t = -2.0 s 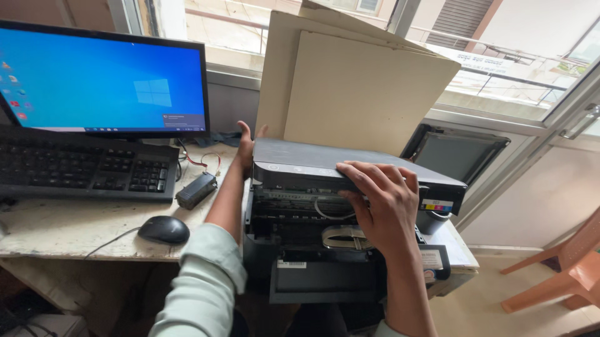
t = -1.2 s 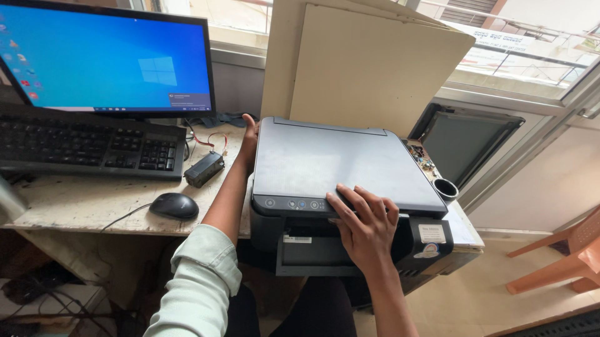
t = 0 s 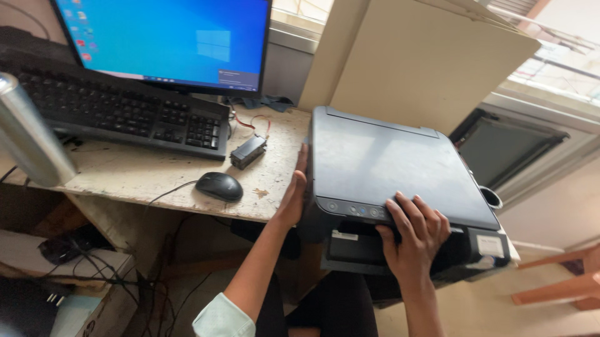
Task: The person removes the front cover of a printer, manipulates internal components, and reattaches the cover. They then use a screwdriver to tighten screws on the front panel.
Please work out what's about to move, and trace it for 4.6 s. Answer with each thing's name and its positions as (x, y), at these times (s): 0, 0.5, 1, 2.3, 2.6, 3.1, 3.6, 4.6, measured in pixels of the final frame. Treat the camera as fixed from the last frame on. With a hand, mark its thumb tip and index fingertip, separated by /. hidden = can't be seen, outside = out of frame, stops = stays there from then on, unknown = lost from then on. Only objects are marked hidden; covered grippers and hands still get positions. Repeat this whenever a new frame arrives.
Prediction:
black inkjet printer: (394, 192) (390, 188) (389, 200) (377, 174) (384, 180) (361, 190) (355, 173) (361, 174)
left hand: (297, 174)/(303, 146) (295, 184)/(303, 150) (321, 140)/(318, 126) (297, 89)/(308, 99) (271, 114)/(300, 114) (232, 190)/(277, 175) (296, 219)/(272, 171) (409, 237)/(387, 207)
right hand: (377, 221)/(388, 201) (520, 250)/(533, 230) (490, 235)/(468, 225) (486, 182)/(473, 174) (417, 197)/(412, 180) (433, 177)/(403, 165) (383, 176)/(387, 150) (391, 165)/(386, 152)

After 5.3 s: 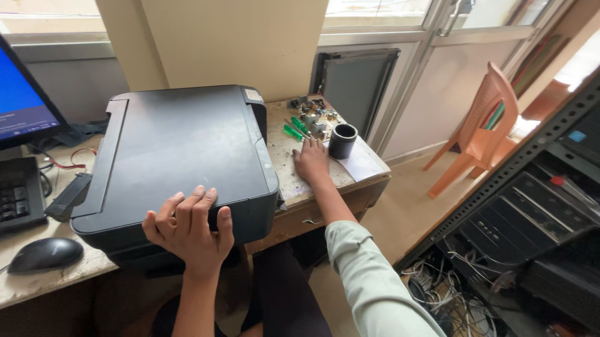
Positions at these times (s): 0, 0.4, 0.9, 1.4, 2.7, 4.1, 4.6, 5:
black inkjet printer: (183, 168) (184, 171) (183, 170) (191, 175) (165, 175) (193, 178) (207, 172) (224, 165)
thick green-handled screwdriver: (299, 138) (299, 138) (298, 146) (315, 154) (107, 253) (330, 203) (320, 232) (280, 275)
left hand: (225, 204)/(214, 198) (216, 201)/(213, 197) (215, 204)/(212, 194) (222, 210)/(211, 199) outside (88, 252)/(79, 255) (146, 210)/(164, 220) (91, 161)/(111, 179)
right hand: (295, 150)/(306, 136) (300, 154)/(308, 143) (306, 152)/(307, 149) (312, 136)/(312, 134) (117, 218)/(131, 209) (297, 170)/(293, 177) (281, 211)/(297, 216) (230, 261)/(256, 261)

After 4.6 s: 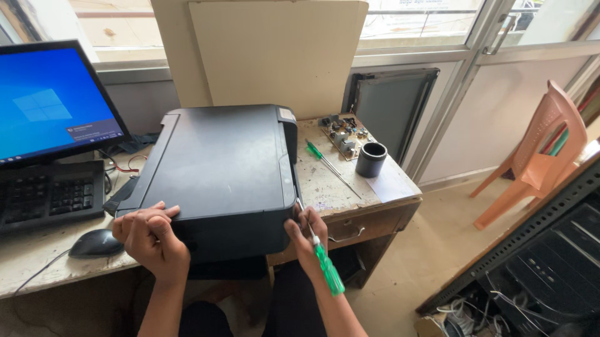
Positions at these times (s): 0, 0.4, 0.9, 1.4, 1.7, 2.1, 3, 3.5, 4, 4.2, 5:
black inkjet printer: (216, 180) (231, 174) (228, 164) stops
thick green-handled screwdriver: (318, 248) (260, 289) (298, 263) (305, 261) (290, 247) (332, 242) (335, 222) (325, 209) (315, 201) (311, 200) (321, 193)
left hand: (154, 211)/(172, 222) (119, 165)/(135, 181) (190, 241)/(194, 246) (256, 273)/(254, 261) (245, 262)/(245, 254) (282, 245)/(281, 234) (293, 187)/(299, 189) (291, 167)/(295, 167) (288, 163)/(292, 163) (288, 163)/(289, 164) (293, 165)/(293, 161)
right hand: (288, 223)/(305, 230) (226, 267)/(254, 271) (277, 242)/(271, 245) (277, 249)/(278, 262) (310, 248)/(302, 241) (343, 248)/(343, 237) (340, 232)/(346, 219) (328, 216)/(335, 208) (318, 210)/(327, 201) (314, 208)/(322, 201) (326, 199)/(332, 192)

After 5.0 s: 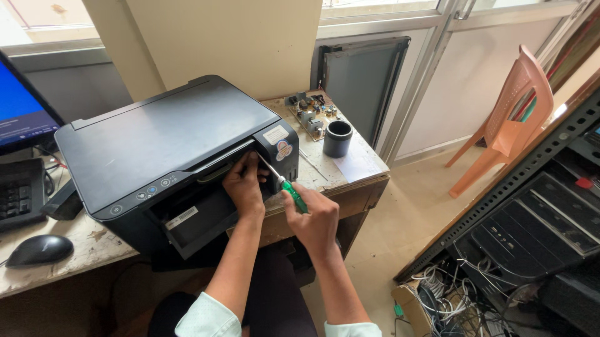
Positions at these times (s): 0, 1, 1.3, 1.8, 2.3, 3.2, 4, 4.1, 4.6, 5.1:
thick green-handled screwdriver: (284, 183) (288, 180) (284, 181) (284, 180) (287, 177) (286, 168) (285, 177) (289, 176) (289, 173) (275, 173)
left hand: (255, 154)/(254, 149) (254, 153)/(254, 147) (255, 150)/(256, 144) (255, 148)/(258, 142) (261, 149)/(265, 146) (259, 151)/(269, 155) (280, 158)/(294, 163) (275, 161)/(292, 162) (273, 166)/(281, 170) (225, 157)/(221, 131)
right hand: (286, 191)/(293, 182) (294, 190)/(301, 182) (294, 192)/(303, 183) (295, 191)/(303, 182) (298, 189)/(308, 178) (287, 171)/(295, 175) (289, 203)/(297, 187) (298, 193)/(303, 186) (298, 187)/(314, 189) (279, 190)/(289, 176)

